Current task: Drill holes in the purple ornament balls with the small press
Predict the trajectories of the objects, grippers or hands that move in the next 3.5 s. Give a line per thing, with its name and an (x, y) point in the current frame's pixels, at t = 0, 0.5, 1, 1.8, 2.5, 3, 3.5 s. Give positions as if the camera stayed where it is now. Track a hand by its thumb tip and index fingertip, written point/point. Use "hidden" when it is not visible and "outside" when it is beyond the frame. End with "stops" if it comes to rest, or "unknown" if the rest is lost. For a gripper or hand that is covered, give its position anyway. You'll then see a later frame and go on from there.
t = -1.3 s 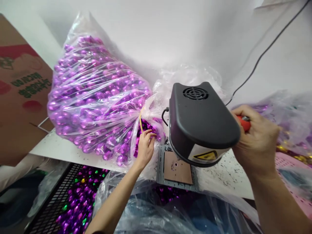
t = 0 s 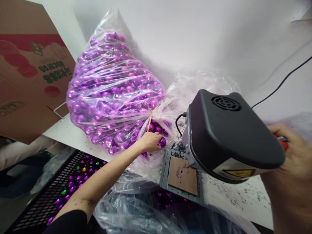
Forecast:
purple ornament ball: (162, 142) (161, 143) (170, 171) (166, 168) (167, 166) (176, 168) (182, 169)
left hand: (160, 146)/(162, 140) (160, 150)/(163, 138) (165, 162)/(173, 160) (162, 161)/(171, 164) (164, 162)/(168, 156) (181, 174)/(177, 159) (186, 175)/(184, 163)

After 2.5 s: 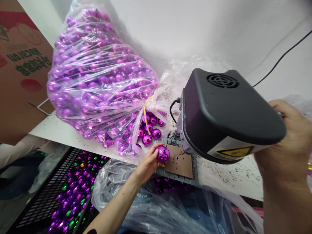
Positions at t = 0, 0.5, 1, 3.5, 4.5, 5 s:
purple ornament ball: (163, 154) (172, 155) (177, 156) (181, 157) hidden hidden
left hand: (159, 150)/(164, 145) (177, 161)/(173, 146) (182, 161)/(180, 149) (185, 162)/(184, 151) (184, 199)/(180, 169) (161, 137)/(164, 128)

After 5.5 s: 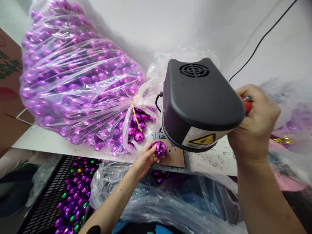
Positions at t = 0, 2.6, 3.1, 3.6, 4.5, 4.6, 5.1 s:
purple ornament ball: (159, 150) (172, 151) (167, 182) hidden hidden hidden hidden
purple ornament ball: hidden (149, 129) (149, 129) (150, 128) (163, 149) (165, 150) (171, 150)
left hand: (157, 145)/(161, 142) (178, 154)/(175, 145) (175, 198)/(171, 169) (149, 134)/(153, 124) (169, 152)/(164, 142) (170, 153)/(166, 143) (178, 154)/(175, 147)

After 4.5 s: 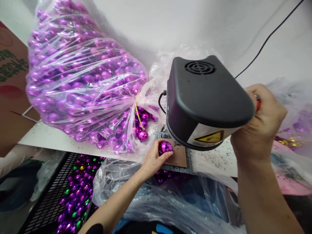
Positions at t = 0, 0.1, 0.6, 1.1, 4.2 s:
purple ornament ball: (165, 149) (168, 149) (173, 150) hidden hidden
left hand: (171, 151)/(167, 142) (172, 152)/(168, 143) (180, 154)/(177, 147) (178, 154)/(178, 145) (145, 138)/(150, 129)

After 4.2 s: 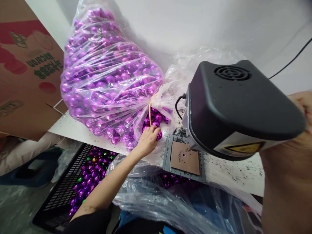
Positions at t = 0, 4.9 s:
left hand: (157, 138)/(162, 130) (169, 142)/(173, 142)
right hand: (277, 100)/(264, 111) (269, 105)/(263, 107)

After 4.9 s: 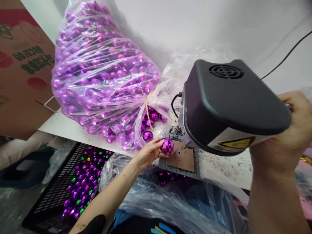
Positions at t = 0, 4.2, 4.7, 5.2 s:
purple ornament ball: (167, 146) (171, 191) hidden hidden
purple ornament ball: (148, 136) (148, 136) (149, 135) (163, 145)
left hand: (165, 140)/(169, 141) (181, 211)/(174, 179) (152, 138)/(151, 129) (167, 148)/(164, 137)

